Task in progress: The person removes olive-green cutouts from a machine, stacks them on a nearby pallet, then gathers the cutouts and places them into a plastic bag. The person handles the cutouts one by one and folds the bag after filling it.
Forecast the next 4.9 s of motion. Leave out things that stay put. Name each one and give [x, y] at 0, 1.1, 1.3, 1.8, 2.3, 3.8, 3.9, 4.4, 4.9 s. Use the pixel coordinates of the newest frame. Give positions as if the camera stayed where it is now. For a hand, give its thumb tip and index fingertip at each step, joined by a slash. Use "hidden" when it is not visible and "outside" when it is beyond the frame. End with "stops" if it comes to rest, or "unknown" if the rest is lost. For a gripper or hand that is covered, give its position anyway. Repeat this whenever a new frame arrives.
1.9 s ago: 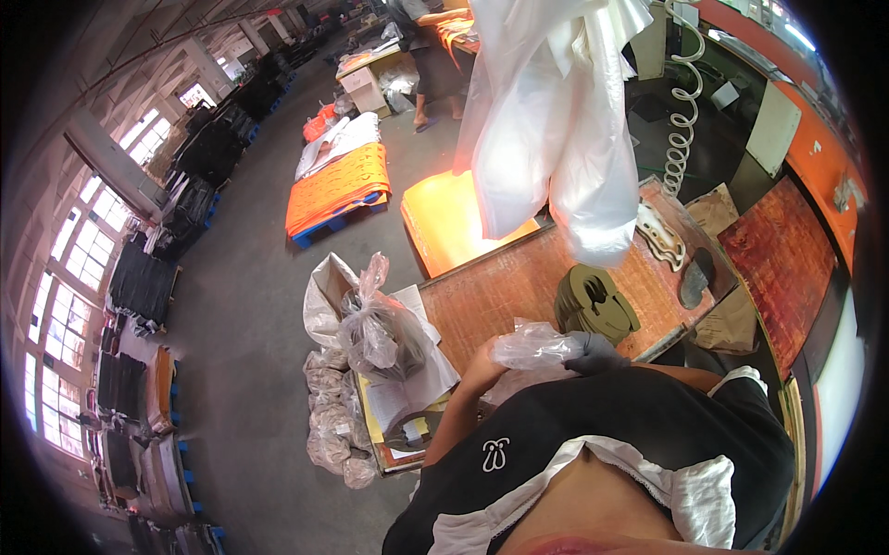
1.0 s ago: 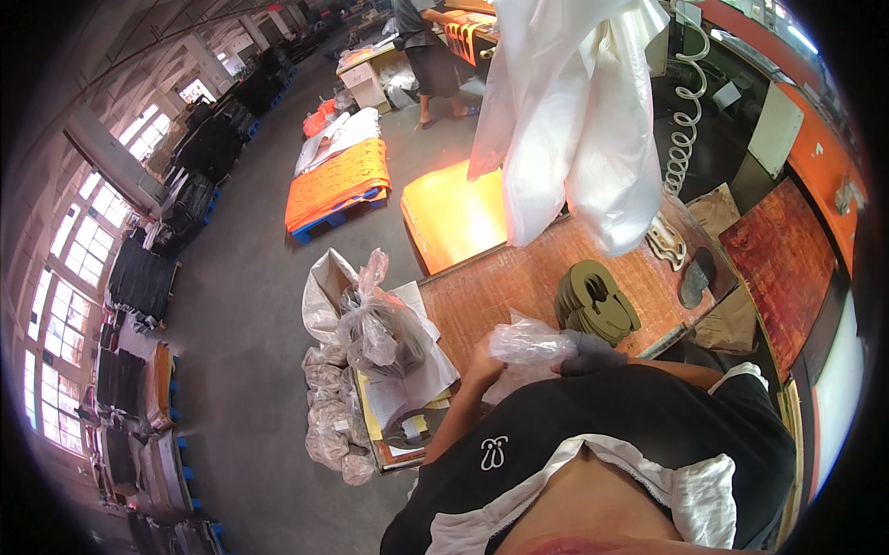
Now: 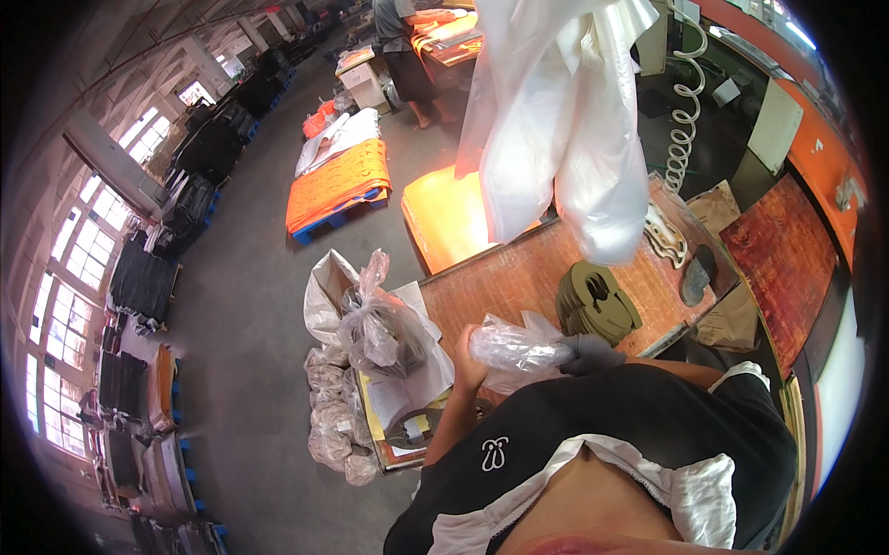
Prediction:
clear plastic bag: [518, 350] [512, 351] [513, 354] [507, 350] [508, 352] [497, 350] stops
left hand: [493, 344]/[486, 332] [492, 345]/[482, 326] [497, 348]/[487, 327] [476, 338]/[472, 333] [462, 330]/[474, 320] [429, 337]/[412, 326] [434, 337]/[415, 327] [435, 336]/[429, 337] [447, 336]/[437, 334]
right hand: [557, 371]/[553, 355] [560, 373]/[553, 365] [560, 373]/[555, 366] [559, 370]/[548, 358] [555, 350]/[550, 332] [561, 338]/[559, 322] [565, 332]/[564, 316] [561, 350]/[566, 336] [563, 348]/[568, 340]

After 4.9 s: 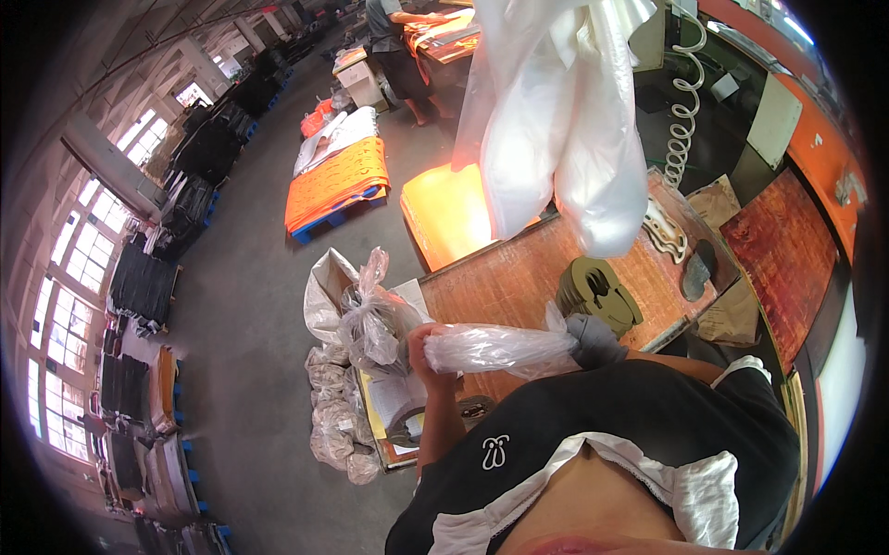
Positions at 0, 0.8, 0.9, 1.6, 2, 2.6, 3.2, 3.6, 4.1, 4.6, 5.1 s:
left hand: [447, 333]/[437, 331] [442, 329]/[433, 325] [442, 329]/[434, 326] [445, 332]/[433, 328] [444, 332]/[432, 326] [444, 332]/[432, 325] [440, 331]/[434, 328] [434, 331]/[422, 324] [435, 327]/[419, 319] [437, 327]/[423, 318] [441, 326]/[430, 318]

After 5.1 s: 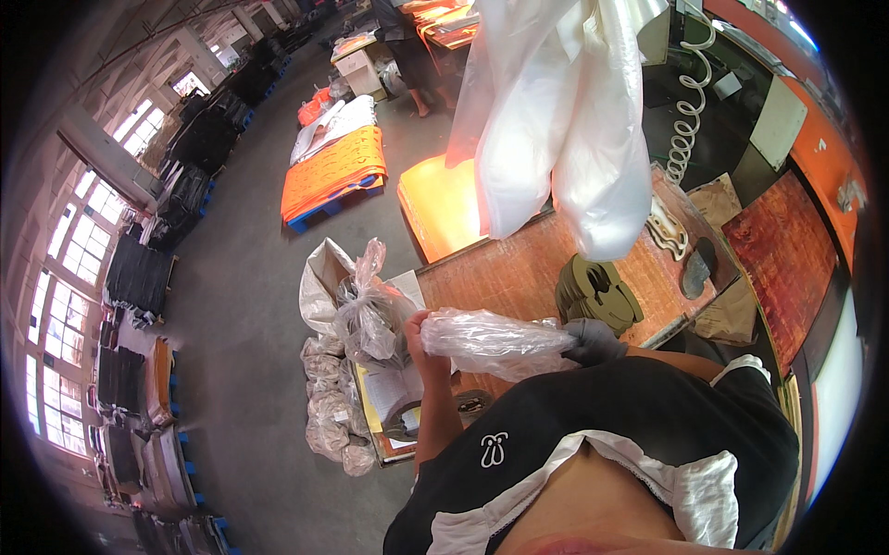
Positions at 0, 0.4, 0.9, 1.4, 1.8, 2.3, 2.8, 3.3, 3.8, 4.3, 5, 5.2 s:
right hand: [560, 355]/[563, 344] [560, 354]/[564, 342] [562, 351]/[558, 328] [559, 346]/[559, 318] [559, 350]/[556, 336] [559, 351]/[565, 345] [557, 350]/[556, 333] [558, 357]/[563, 345] stops

